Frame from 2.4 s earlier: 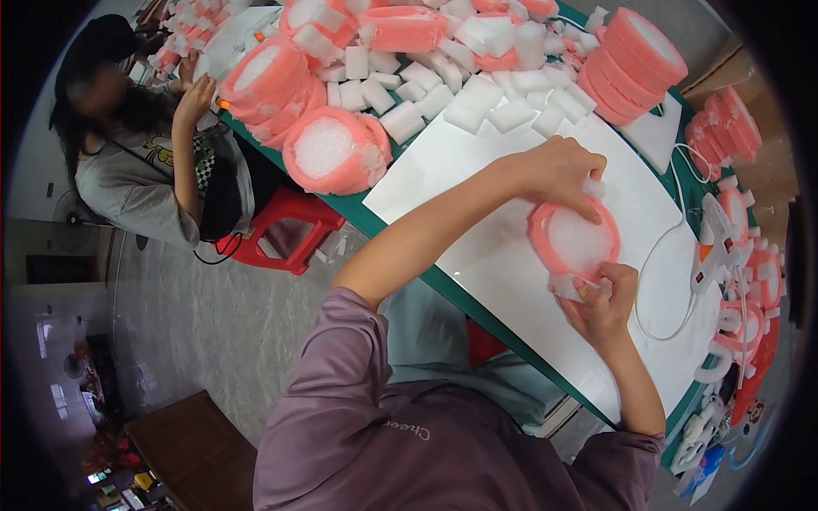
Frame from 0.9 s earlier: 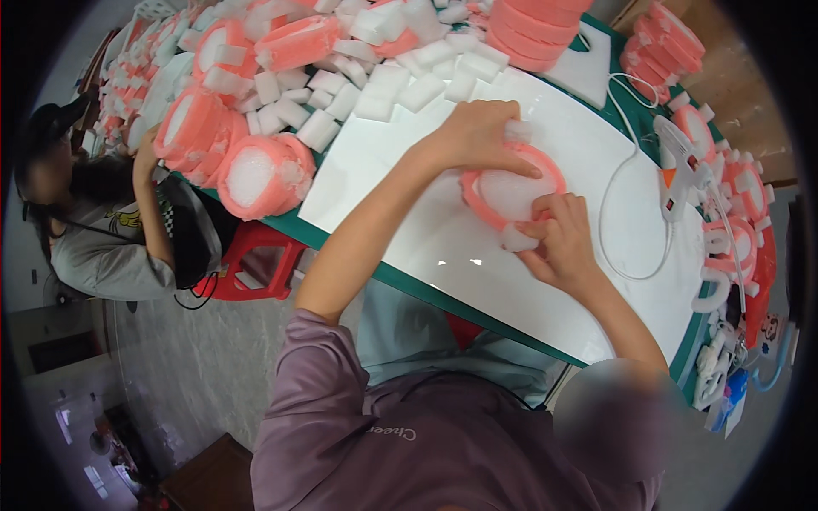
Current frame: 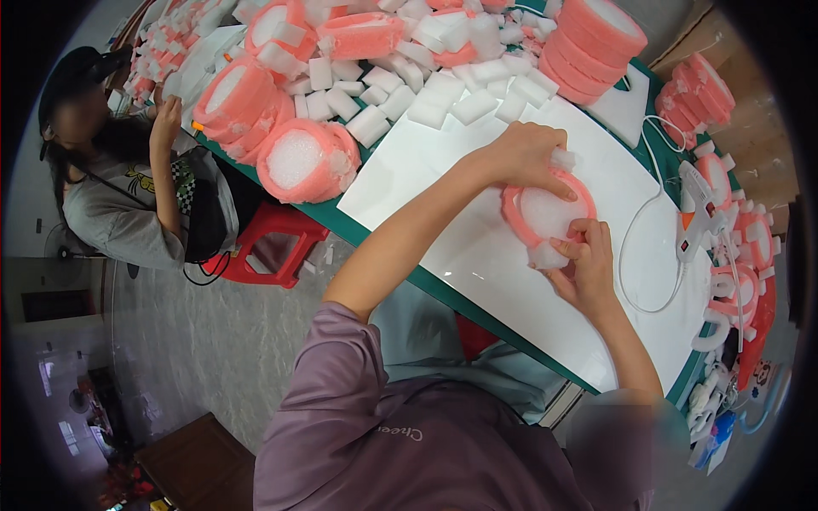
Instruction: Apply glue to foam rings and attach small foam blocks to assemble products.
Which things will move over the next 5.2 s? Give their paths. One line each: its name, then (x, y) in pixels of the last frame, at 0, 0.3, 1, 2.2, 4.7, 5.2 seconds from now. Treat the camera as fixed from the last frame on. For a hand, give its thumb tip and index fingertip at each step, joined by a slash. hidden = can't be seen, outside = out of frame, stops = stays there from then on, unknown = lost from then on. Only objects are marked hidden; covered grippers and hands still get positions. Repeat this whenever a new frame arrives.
pink foam ring with white center and blocks: (547, 210) (545, 206) (547, 208) (550, 202) (570, 228) (570, 228)
left hand: (566, 200)/(553, 153) (565, 198)/(551, 153) (560, 193)/(545, 155) (548, 186)/(566, 134) unknown
right hand: (542, 263)/(554, 242) (540, 263)/(551, 239) (537, 269)/(537, 240) (536, 271)/(523, 246) unknown

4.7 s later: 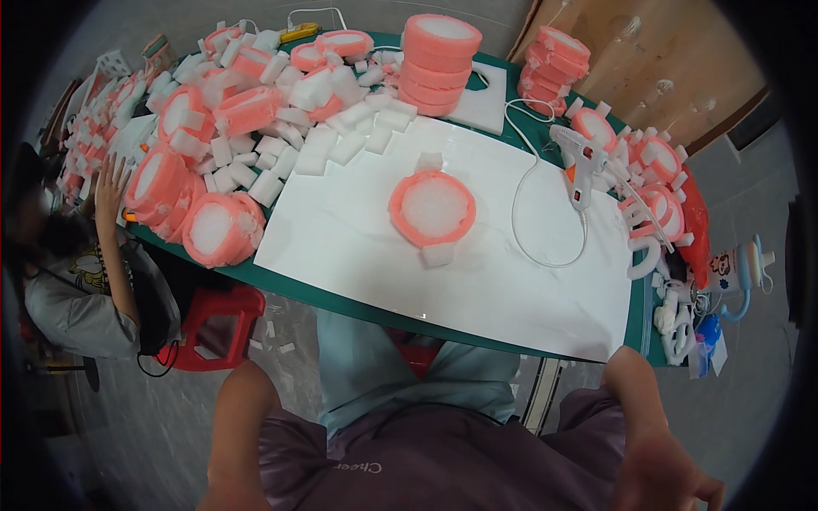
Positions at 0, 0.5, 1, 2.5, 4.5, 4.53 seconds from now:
pink foam ring with white center and blocks: (432, 208) (432, 208) (432, 208) (425, 187) (433, 174) (429, 176)
white hot glue gun: (580, 160) (580, 160) (580, 160) (609, 183) (539, 216) (544, 210)

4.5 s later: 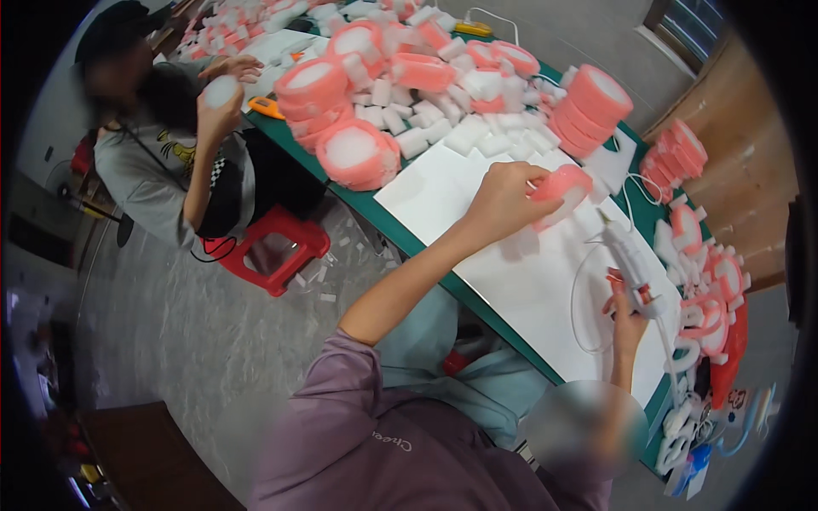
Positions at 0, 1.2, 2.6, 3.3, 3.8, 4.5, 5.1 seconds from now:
pink foam ring with white center and blocks: (560, 195) (545, 227) stops
white hot glue gun: (630, 266) (668, 236) stops
pink foam ring with several white blocks: (489, 91) (489, 91) (485, 24) outside (407, 4) stops
left hand: (550, 205)/(543, 181) (454, 79)/(466, 69) (462, 19)/(448, 0) outside outside outside outside
right hand: (618, 283)/(617, 274) (653, 259)/(666, 251) (635, 310)/(651, 288) (631, 314)/(643, 293) stops

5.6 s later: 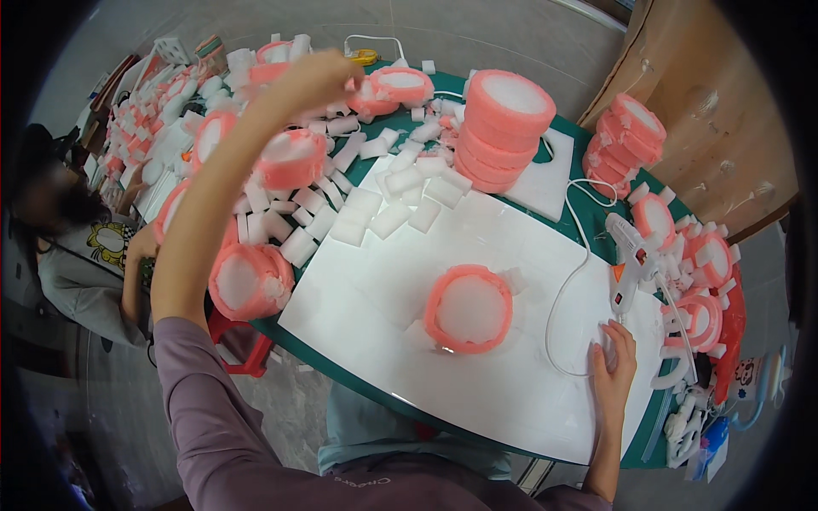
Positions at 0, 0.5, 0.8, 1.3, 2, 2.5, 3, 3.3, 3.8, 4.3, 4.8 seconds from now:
pink foam ring with white center and blocks: (469, 309) (469, 309) (469, 309) (469, 309) (469, 309) (469, 309) (469, 309) (483, 315) (471, 302) (462, 297) (461, 284)
small white foam block: hidden hidden hidden (486, 206) (505, 389) (506, 370) (488, 363) (506, 368) (509, 357) (526, 352) (528, 350)
left hand: (345, 89)/(354, 79) (354, 130)/(352, 126) (355, 121)/(358, 116) (462, 222)/(465, 194) (433, 431)/(442, 389) (368, 363)/(369, 334) (431, 316)/(443, 300) (470, 323)/(487, 302) (455, 326)/(476, 303) (430, 314)/(461, 294) (421, 296)/(459, 277)
right hand: (602, 351)/(608, 329) (600, 351)/(607, 331) (601, 351)/(605, 335) (575, 402)/(588, 373) (515, 408)/(521, 359) (504, 375)/(505, 346) (496, 369)/(488, 351) (517, 374)/(509, 358) (524, 364)/(513, 345) (541, 360)/(535, 338) (539, 359)/(536, 336)

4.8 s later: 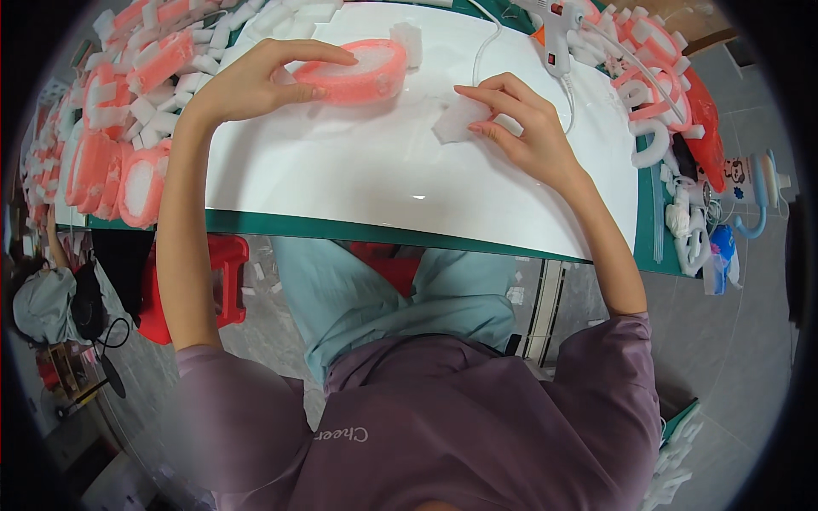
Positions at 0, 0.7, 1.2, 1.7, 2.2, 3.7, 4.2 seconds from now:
pink foam ring with white center and blocks: (351, 72) (373, 146) (348, 88) (322, 74) (325, 68) (331, 108) (337, 86)
small white foam block: (460, 119) (516, 69) (518, 64) (513, 64) (504, 69) (444, 81) (404, 91)
left hand: (310, 97)/(346, 63) (355, 218)/(376, 191) (299, 128)/(302, 95) (289, 122)/(280, 86) (302, 131)/(279, 102) (301, 129)/(271, 117) (304, 78)/(311, 52)
right hand: (480, 129)/(462, 96) (518, 89)/(535, 47) (521, 80)/(535, 41) (522, 79)/(535, 43) (511, 84)/(520, 48) (468, 85)/(450, 65) (426, 90)/(399, 79)

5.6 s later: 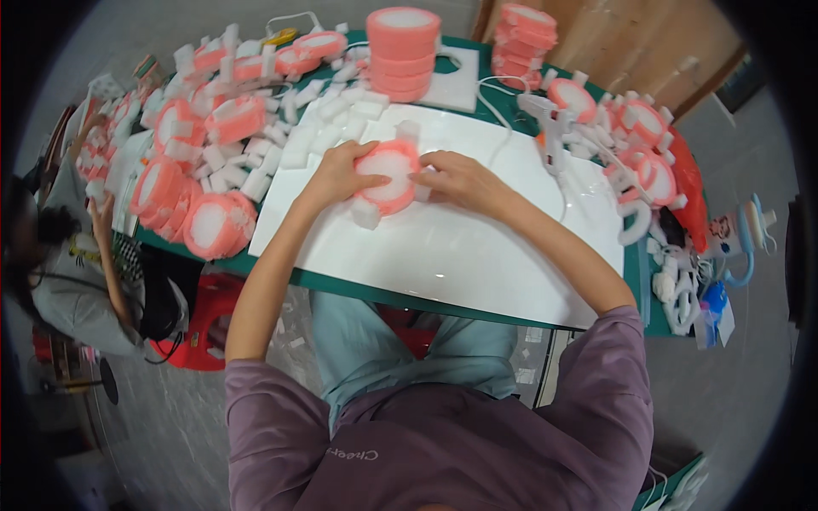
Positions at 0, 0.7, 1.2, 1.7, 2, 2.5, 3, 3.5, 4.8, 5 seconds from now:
white wireless earbud: hidden hidden hidden (257, 452) (365, 345) hidden hidden hidden (442, 357) (448, 355)
white wireless earbud: hidden hidden hidden hidden (475, 355) (458, 335) (448, 324) (441, 317) hidden hidden
left hand: (381, 184)/(371, 146) (303, 171)/(313, 177) unknown
right hand: (430, 193)/(408, 178) (736, 264)/(731, 260) unknown

